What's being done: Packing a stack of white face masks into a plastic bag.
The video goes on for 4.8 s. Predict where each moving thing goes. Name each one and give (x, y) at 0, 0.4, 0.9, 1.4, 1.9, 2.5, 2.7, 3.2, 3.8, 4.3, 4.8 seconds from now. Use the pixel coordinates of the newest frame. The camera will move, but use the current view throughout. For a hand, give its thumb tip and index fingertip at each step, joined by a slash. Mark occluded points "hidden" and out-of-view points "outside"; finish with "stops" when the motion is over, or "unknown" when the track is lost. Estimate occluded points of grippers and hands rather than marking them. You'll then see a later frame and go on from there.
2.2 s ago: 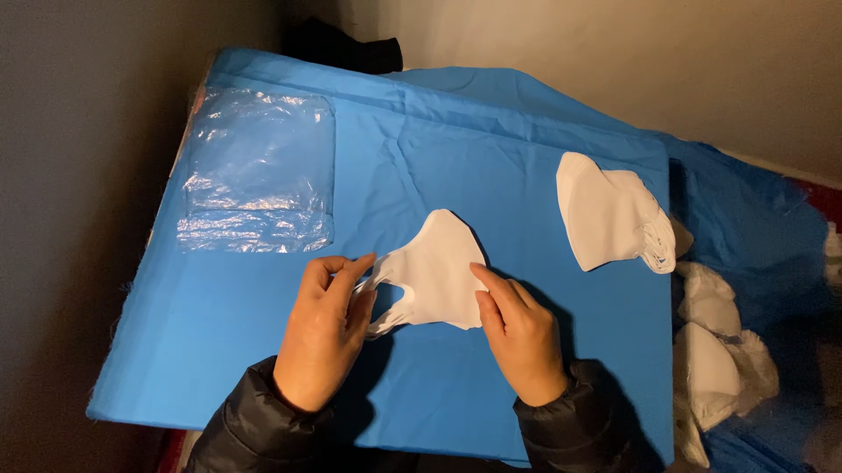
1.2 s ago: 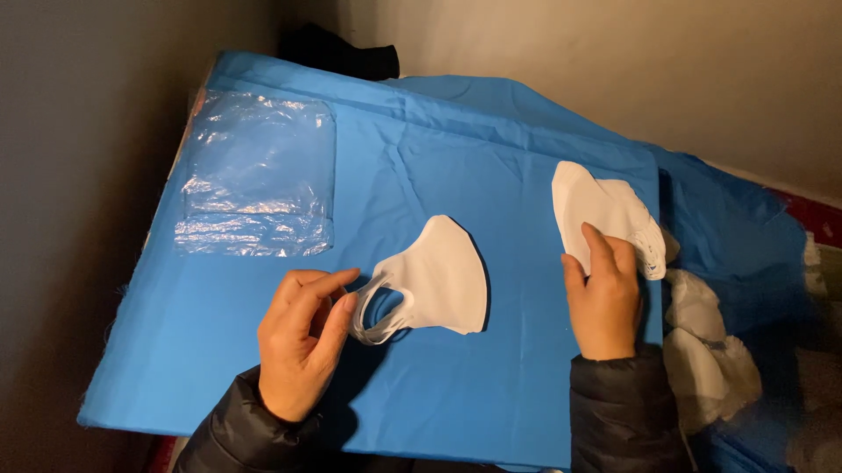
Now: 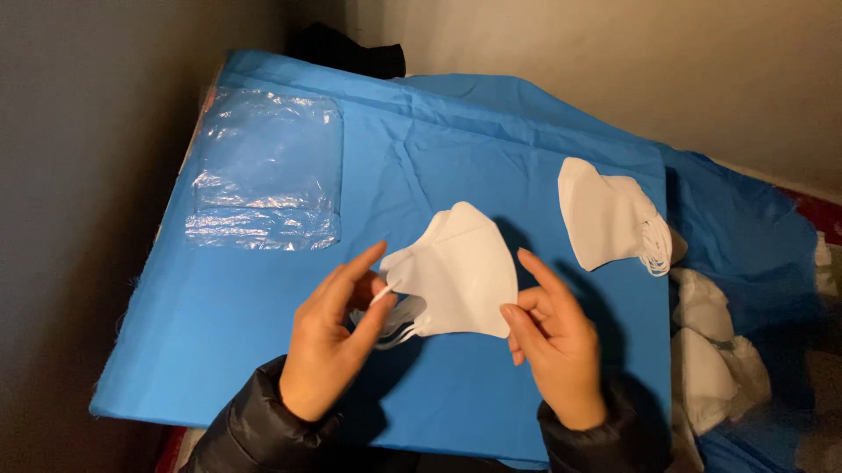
white face mask: (462, 275) (445, 273) (445, 275) (445, 276) (445, 276) (445, 276) (445, 276) hidden hidden hidden hidden
white face mask: (606, 217) (606, 217) (606, 217) (606, 217) (609, 213) (610, 224) (594, 234) (466, 269) (444, 274) stops
left hand: (389, 300)/(384, 248) (379, 293)/(385, 257) (378, 294)/(383, 256) (385, 290)/(377, 252) (378, 287)/(379, 255) (375, 286)/(378, 254) (377, 289)/(375, 252) (387, 302)/(386, 256) (392, 314)/(385, 263) (365, 298)/(382, 264) (373, 300)/(375, 262)
right hand: (507, 311)/(522, 257) (491, 300)/(487, 269) (492, 297)/(483, 274) (570, 256)/(597, 225) (577, 255)/(599, 224) (625, 257)/(625, 221) (623, 289)/(650, 240) (512, 302)/(521, 257) (491, 297)/(482, 274) (489, 299)/(480, 276) (562, 258)/(592, 226)

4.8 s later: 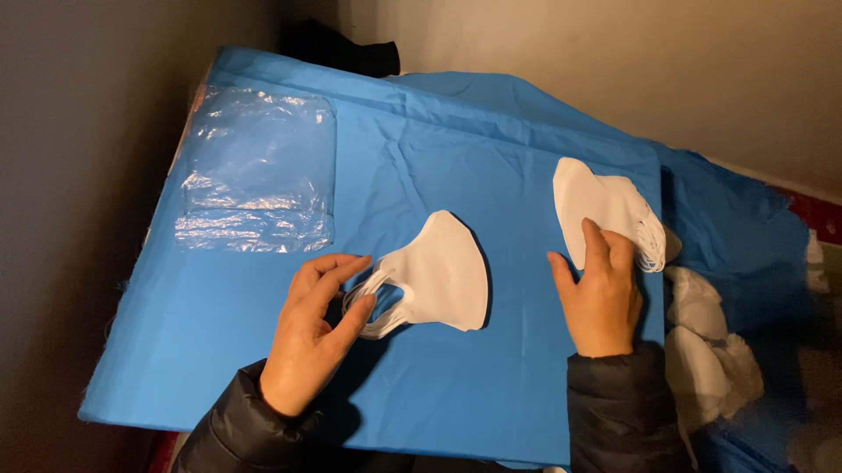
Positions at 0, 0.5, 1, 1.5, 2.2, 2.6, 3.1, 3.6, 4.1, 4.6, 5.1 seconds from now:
white face mask: (599, 210) (603, 213) (590, 217) (468, 257) (439, 271) (440, 269) (441, 273) (441, 273) (441, 273) hidden hidden
white face mask: hidden hidden hidden (596, 210) (596, 210) (596, 210) (596, 210) (601, 207) (628, 212) (477, 269) (440, 271)
left hand: (367, 300)/(369, 261) (367, 300)/(369, 263) (366, 307)/(363, 265) (376, 307)/(376, 269) (370, 304)/(366, 272) (378, 303)/(365, 268) (302, 308)/(335, 292) (303, 303)/(340, 291) (331, 301)/(345, 293) (400, 331)/(370, 246) (372, 300)/(375, 261)
right hand: (556, 256)/(586, 223) (604, 245)/(604, 221) (629, 270)/(626, 263) (505, 303)/(525, 252) (480, 299)/(479, 271) (484, 299)/(483, 272) (566, 255)/(597, 218) (577, 251)/(597, 222) (670, 249)/(668, 236) (534, 319)/(564, 263) (492, 301)/(493, 268)

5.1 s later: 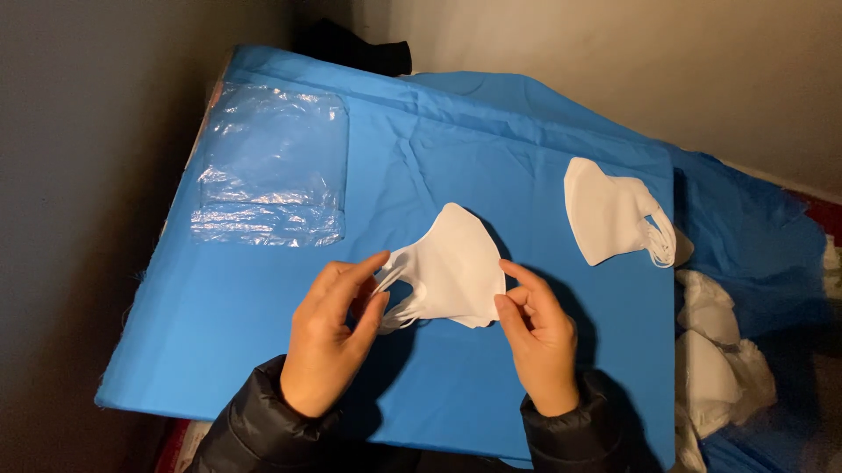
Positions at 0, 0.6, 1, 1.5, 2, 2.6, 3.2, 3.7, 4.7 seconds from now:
white face mask: (606, 212) (606, 212) (606, 212) (606, 212) (621, 212) (514, 286) (450, 271) stops
left hand: (382, 295)/(386, 257) (370, 294)/(379, 256) (366, 292)/(360, 254) (354, 290)/(356, 262) (351, 293)/(354, 265) (427, 347)/(389, 239) (381, 291)/(386, 257) (387, 296)/(383, 255) (382, 284)/(382, 256)
right hand: (502, 300)/(503, 267) (494, 300)/(485, 276) (558, 269)/(562, 246) (575, 240)/(595, 217) (632, 249)/(635, 211) (573, 334)/(610, 282) (500, 293)/(500, 263) (495, 293)/(489, 270) (577, 244)/(599, 214)

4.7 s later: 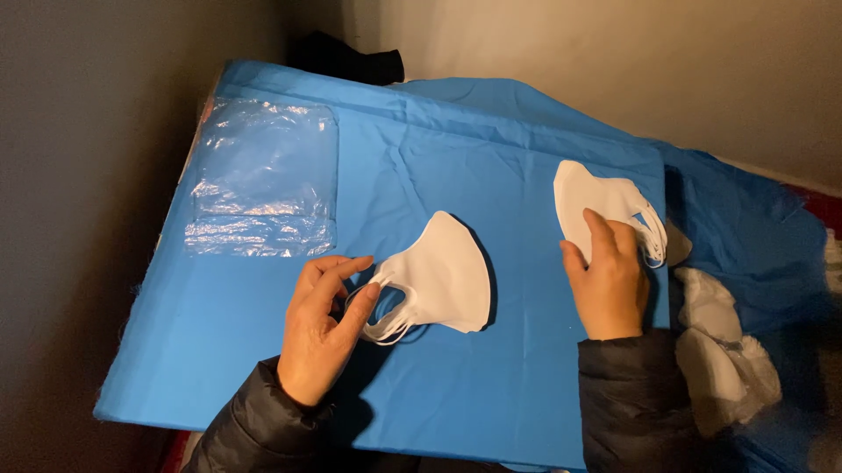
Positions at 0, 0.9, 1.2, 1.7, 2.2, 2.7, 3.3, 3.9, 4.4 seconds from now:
white face mask: (593, 205) (536, 237) (479, 272) (444, 273) (445, 278) (440, 278) (444, 279) (444, 279) hidden
white face mask: hidden (594, 212) (594, 212) (594, 212) (594, 212) (594, 212) (594, 212) (638, 207) (476, 277)
left hand: (372, 290)/(372, 262) (372, 303)/(366, 255) (394, 320)/(378, 258) (372, 299)/(375, 262) (383, 315)/(375, 263) (372, 304)/(374, 265) (367, 299)/(363, 264) (363, 299)/(359, 264) (389, 315)/(380, 261)
right hand: (567, 244)/(587, 213) (589, 295)/(614, 247) (530, 315)/(548, 261) (496, 296)/(489, 266) (493, 297)/(481, 274) (494, 296)/(481, 275) (562, 248)/(591, 216) (651, 244)/(667, 202) (520, 314)/(535, 266)

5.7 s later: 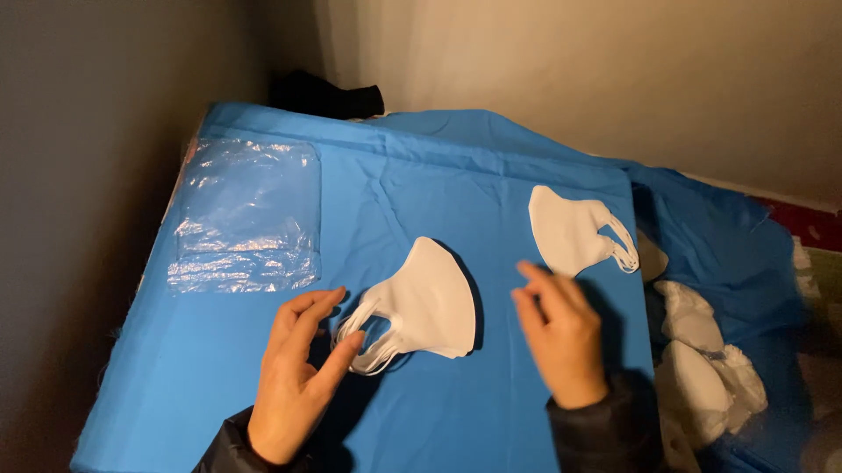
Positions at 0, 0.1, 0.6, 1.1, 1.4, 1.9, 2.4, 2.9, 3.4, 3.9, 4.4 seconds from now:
white face mask: (568, 230) (568, 230) (568, 230) (579, 229) (548, 273) (428, 293) (420, 296) stops
white face mask: hidden hidden hidden (553, 231) (553, 231) (553, 231) (553, 231) (553, 231) (553, 231) (555, 226) (578, 225)
left hand: (356, 339)/(343, 293) (353, 335)/(344, 293) (349, 330)/(345, 294) (343, 327)/(341, 291) (365, 352)/(341, 268) (354, 323)/(353, 281) (359, 335)/(354, 289) (347, 331)/(349, 290) (308, 323)/(319, 298) stops
right hand: (518, 291)/(519, 265) (534, 279)/(544, 247) (548, 261)/(568, 233) (603, 259)/(599, 227) (593, 327)/(622, 278) (475, 319)/(480, 283) (469, 315)/(461, 291) (469, 319)/(458, 295) (534, 271)/(557, 238) (550, 258)/(558, 232) (604, 265)/(602, 227)

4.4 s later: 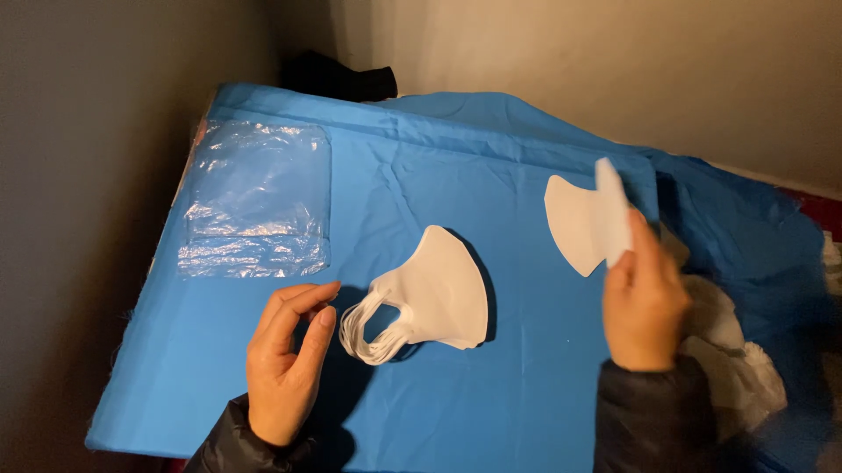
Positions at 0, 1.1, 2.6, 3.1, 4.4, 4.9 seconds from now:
white face mask: (612, 213) (438, 286) (440, 288) (440, 288) hidden hidden
white face mask: (575, 225) (575, 225) (590, 211) (588, 213) (438, 282) (435, 286)
left hand: (327, 313)/(336, 288) (366, 322)/(369, 280) (350, 310)/(351, 278) (345, 309)/(348, 277) (370, 320)/(372, 281) (365, 316)/(368, 277)
right hand: (634, 257)/(635, 217) (492, 304)/(483, 277) (586, 251)/(585, 220) (608, 242)/(592, 219) (485, 299)/(482, 264) (487, 295)/(479, 274)

